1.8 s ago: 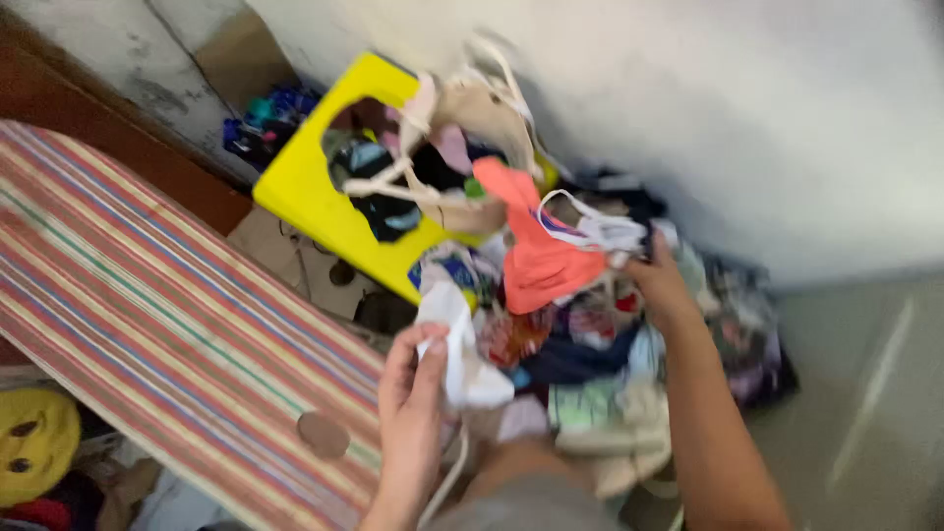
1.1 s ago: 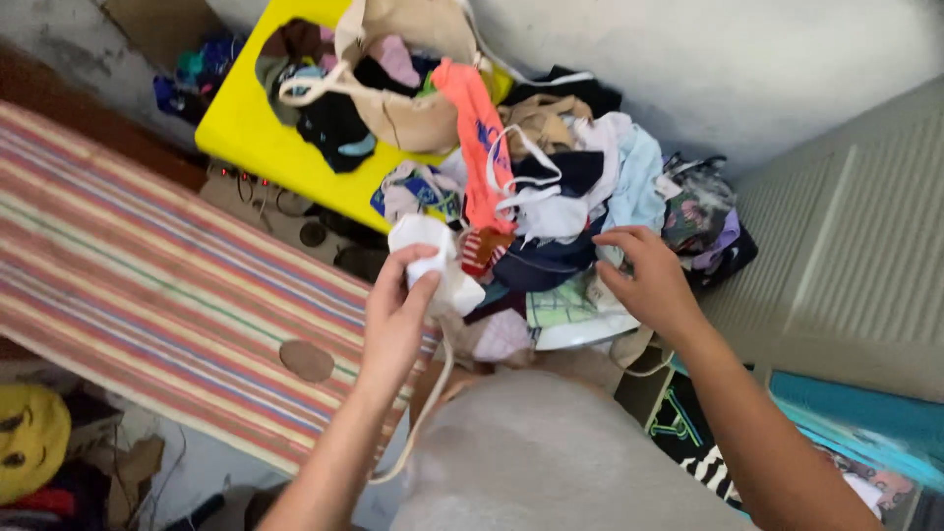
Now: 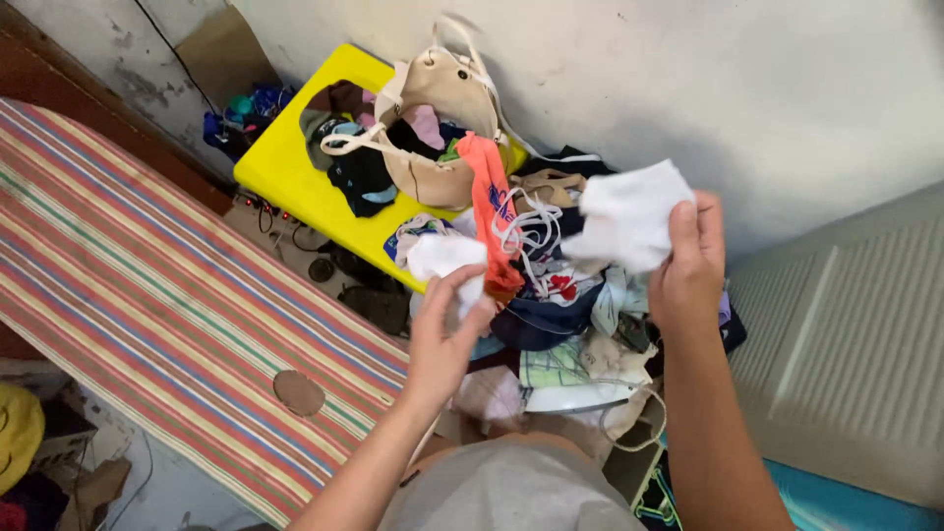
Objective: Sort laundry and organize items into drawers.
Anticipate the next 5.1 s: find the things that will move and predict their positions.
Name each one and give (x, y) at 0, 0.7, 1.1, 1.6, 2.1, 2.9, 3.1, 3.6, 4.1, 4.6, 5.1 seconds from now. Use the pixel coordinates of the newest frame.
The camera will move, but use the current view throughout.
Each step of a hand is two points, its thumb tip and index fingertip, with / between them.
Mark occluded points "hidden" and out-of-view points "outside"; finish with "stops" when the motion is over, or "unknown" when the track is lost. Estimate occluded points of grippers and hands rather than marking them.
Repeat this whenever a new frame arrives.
white ankle sock: (447, 265) (440, 293) (369, 249) (369, 255) (399, 256) (452, 325) (460, 318) (385, 297) (360, 307) (385, 284) (393, 274)
white ankle sock: (631, 215) (444, 280) (385, 237) (384, 244) (414, 245) (470, 321) (477, 314) (400, 289) (372, 296) (399, 274) (408, 266)
coral orange garment: (491, 207) (491, 207) (491, 207) (491, 207) (491, 207) (539, 257) (581, 286) (570, 260) stops
white shoelace: (528, 232) (528, 232) (528, 232) (528, 232) (528, 232) (597, 280) (643, 308) (614, 279) stops
navy and white cloth mask: hidden hidden hidden (465, 122) (472, 77) (451, 100) stops
beige handbag: (435, 130) (435, 130) (456, 149) (457, 128) (443, 129) stops
white NBA logo sock: hidden hidden hidden hidden hidden hidden hidden (493, 210) (492, 202) (554, 198) (446, 236)
left hand: (490, 305)/(483, 273) (436, 291)/(400, 256) (378, 271)/(375, 256) (374, 275)/(375, 265) (402, 275)/(402, 261) (452, 339)/(453, 319) (461, 331)/(461, 310) (390, 322)/(381, 290) (366, 331)/(356, 306) (389, 306)/(384, 280) (402, 296)/(393, 268)
right hand: (690, 203)/(677, 196) (506, 171)/(503, 168) (459, 123)/(465, 123) (466, 136)/(473, 133) (494, 83)/(488, 69) (599, 287)/(601, 274) (647, 326)/(653, 311) (555, 239)/(557, 233) (509, 207)/(517, 196) (599, 207)/(610, 196) (525, 228)/(519, 214)

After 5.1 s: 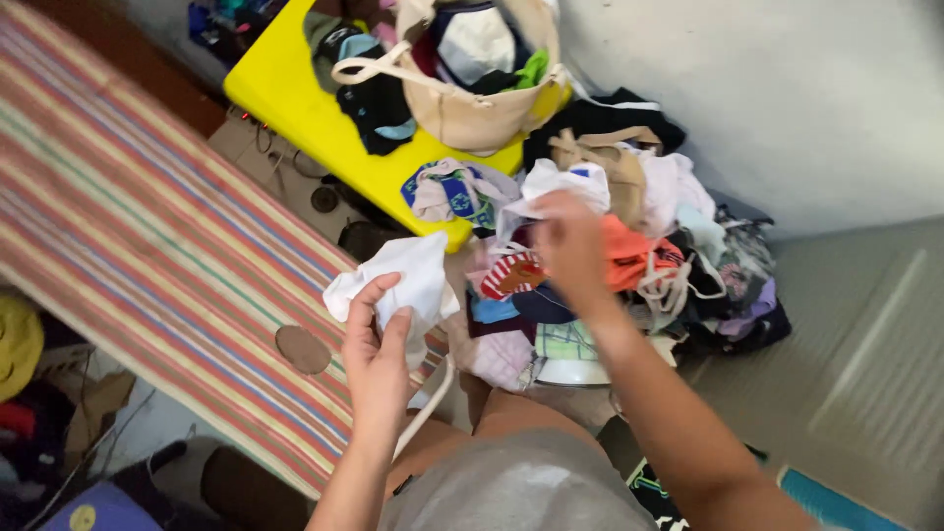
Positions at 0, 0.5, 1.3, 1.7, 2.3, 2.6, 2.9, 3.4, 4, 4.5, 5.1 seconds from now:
white ankle sock: (395, 286) (302, 357) (360, 475) outside outside outside outside outside outside stops
white ankle sock: (413, 277) (313, 343) (390, 474) outside outside outside outside outside outside stops
left hand: (406, 311)/(396, 279) (307, 364)/(291, 340) (386, 438)/(399, 395) outside outside outside outside outside outside outside/(428, 529) (495, 494)/(502, 466)
right hand: (546, 222)/(540, 206) (490, 214)/(495, 206) (649, 470)/(653, 454) outside outside outside outside outside outside outside (645, 375)/(649, 382)

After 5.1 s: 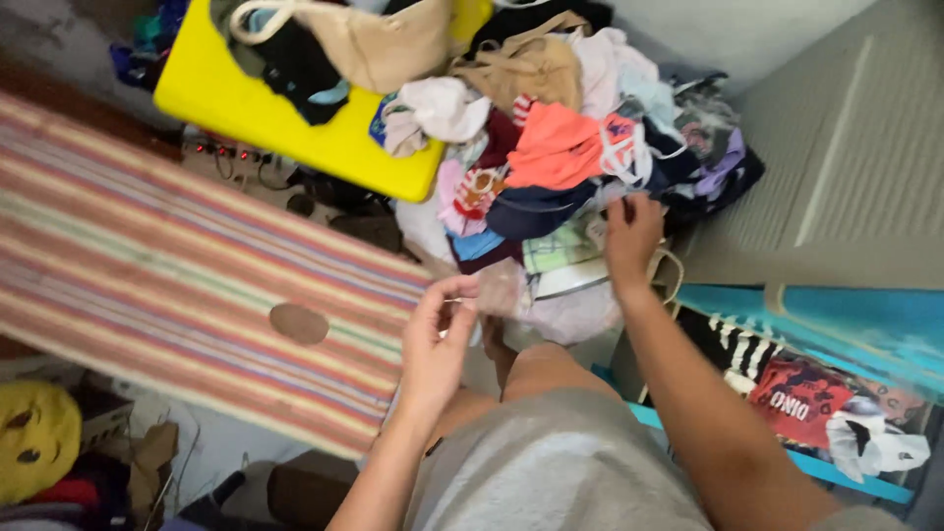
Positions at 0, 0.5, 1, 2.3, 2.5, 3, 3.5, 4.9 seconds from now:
coral orange garment: (563, 148) (563, 148) (547, 169) (688, 171) stops
small gray, red and black sock: (617, 195) (562, 224) (423, 273) (429, 324) (406, 332) (402, 326) (420, 301) (442, 224)
navy bra: (537, 209) (537, 209) (537, 209) (524, 217) (538, 183) (674, 126) (681, 85) (681, 85)
tan bra: (524, 74) (524, 74) (524, 74) (524, 74) (524, 74) (524, 74) (524, 74) (530, 144)
pale pink garment: (602, 66) (602, 66) (602, 66) (602, 66) (602, 66) (602, 66) (602, 66) (559, 63)
left hand: (471, 308)/(472, 285) (549, 238)/(560, 202) (415, 281)/(406, 265) (412, 309)/(412, 290) (396, 327)/(401, 322) (375, 306)/(387, 289) (401, 278)/(417, 271) (429, 207)/(439, 205)
right hand: (614, 200)/(621, 208) (568, 232)/(579, 228) (563, 191)/(587, 129) (534, 210)/(539, 238) (573, 161)/(563, 178) (750, 135)/(734, 135) (548, 147)/(528, 109) (535, 128)/(536, 112)

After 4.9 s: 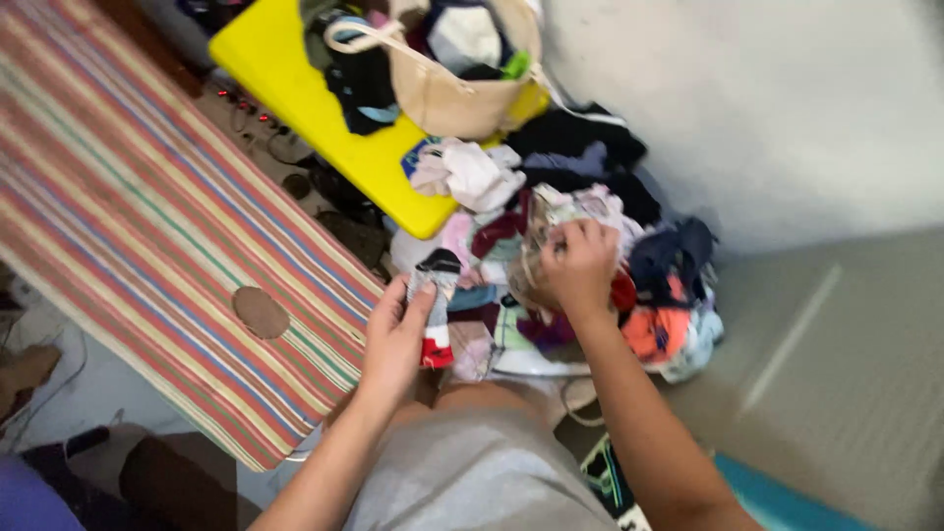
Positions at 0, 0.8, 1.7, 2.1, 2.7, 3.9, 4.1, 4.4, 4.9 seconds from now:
white NBA logo sock: (481, 174) (481, 174) (481, 174) (481, 174) (481, 174) (605, 203) (623, 353) outside outside
small gray, red and black sock: (435, 307) (383, 318) (368, 337) (336, 344) (420, 285) (344, 353) (369, 370) (441, 453) outside
small white sock: hidden hidden (526, 208) (480, 176) (429, 331) (355, 407) (367, 430) (410, 521) outside
tan bra: (543, 265) (533, 303) stops
blue and green patterned underwear: (428, 167) (577, 167) hidden hidden hidden hidden hidden hidden hidden
off-white garment: hidden (559, 229) (575, 271) stops
left hand: (430, 288)/(439, 287) (373, 298)/(385, 291) (361, 318)/(340, 285) (321, 333)/(301, 314) (417, 273)/(420, 276) (349, 359)/(347, 338) (365, 386)/(373, 358) (426, 479)/(443, 444) outside
right hand: (550, 245)/(557, 232) (624, 192)/(640, 170) (516, 202)/(522, 200) (481, 177)/(491, 176) (426, 319)/(414, 301) (606, 214)/(623, 188) (604, 357)/(654, 318) outside outside

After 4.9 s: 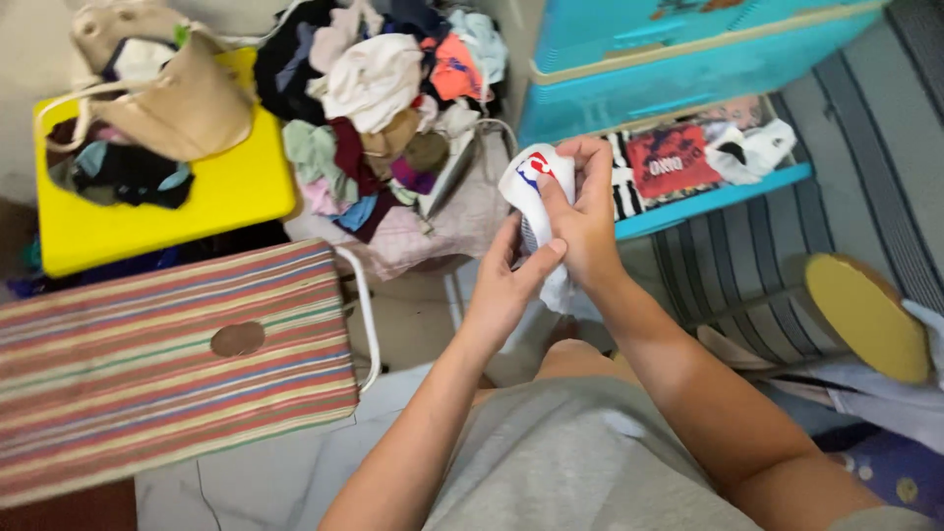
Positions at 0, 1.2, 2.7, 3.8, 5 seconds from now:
white NBA logo sock: (541, 199) (790, 124) (780, 166) stops
small gray, red and black sock: (531, 239) (786, 130) hidden hidden hidden
small white sock: (555, 280) (778, 136) hidden hidden hidden
off-white garment: (369, 80) (369, 80) (369, 80) (369, 80) (329, 113)
left hand: (558, 247)/(545, 212) (727, 139)/(722, 128) (626, 146)/(621, 134) (329, 283)/(325, 271) (317, 113)/(294, 112)
right hand: (544, 180)/(564, 151) (824, 100)/(837, 92) (715, 119)/(717, 103) (423, 173)/(416, 169) (425, 74)/(421, 67)

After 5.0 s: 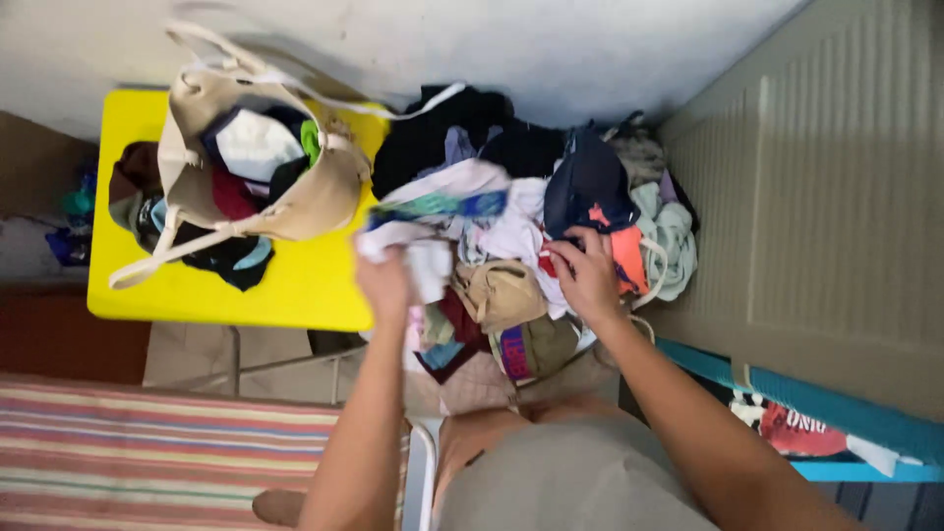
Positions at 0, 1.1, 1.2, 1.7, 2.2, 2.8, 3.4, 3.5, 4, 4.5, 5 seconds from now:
white shoelace: hidden hidden hidden hidden (640, 312) (640, 312) (553, 207) (565, 214) (535, 376) (463, 363) outside
long red and white striped sock: (550, 263) (483, 407) (451, 427) outside outside (282, 530) (296, 523) stops
navy bra: (587, 184) (554, 274) (537, 276) (671, 187) (593, 237) stops
blue and green patterned underwear: (450, 199) (397, 219) stops
off-white garment: (413, 258) (372, 282) stops
left hand: (395, 244)/(364, 226) (457, 411)/(452, 363) (423, 426)/(415, 389) outside (461, 529)/(449, 483) outside (407, 399)/(390, 375) (439, 369)/(424, 340) (497, 315)/(508, 310) (375, 490)/(383, 497) outside
right hand: (551, 255)/(549, 243) (557, 316)/(569, 280) (553, 297)/(583, 245) (671, 224)/(694, 196) (475, 522)/(451, 453) (462, 380)/(447, 365) (552, 202)/(557, 207) (565, 200)/(552, 206) (576, 383)/(561, 380) (617, 292)/(635, 284) (737, 252)/(713, 250)

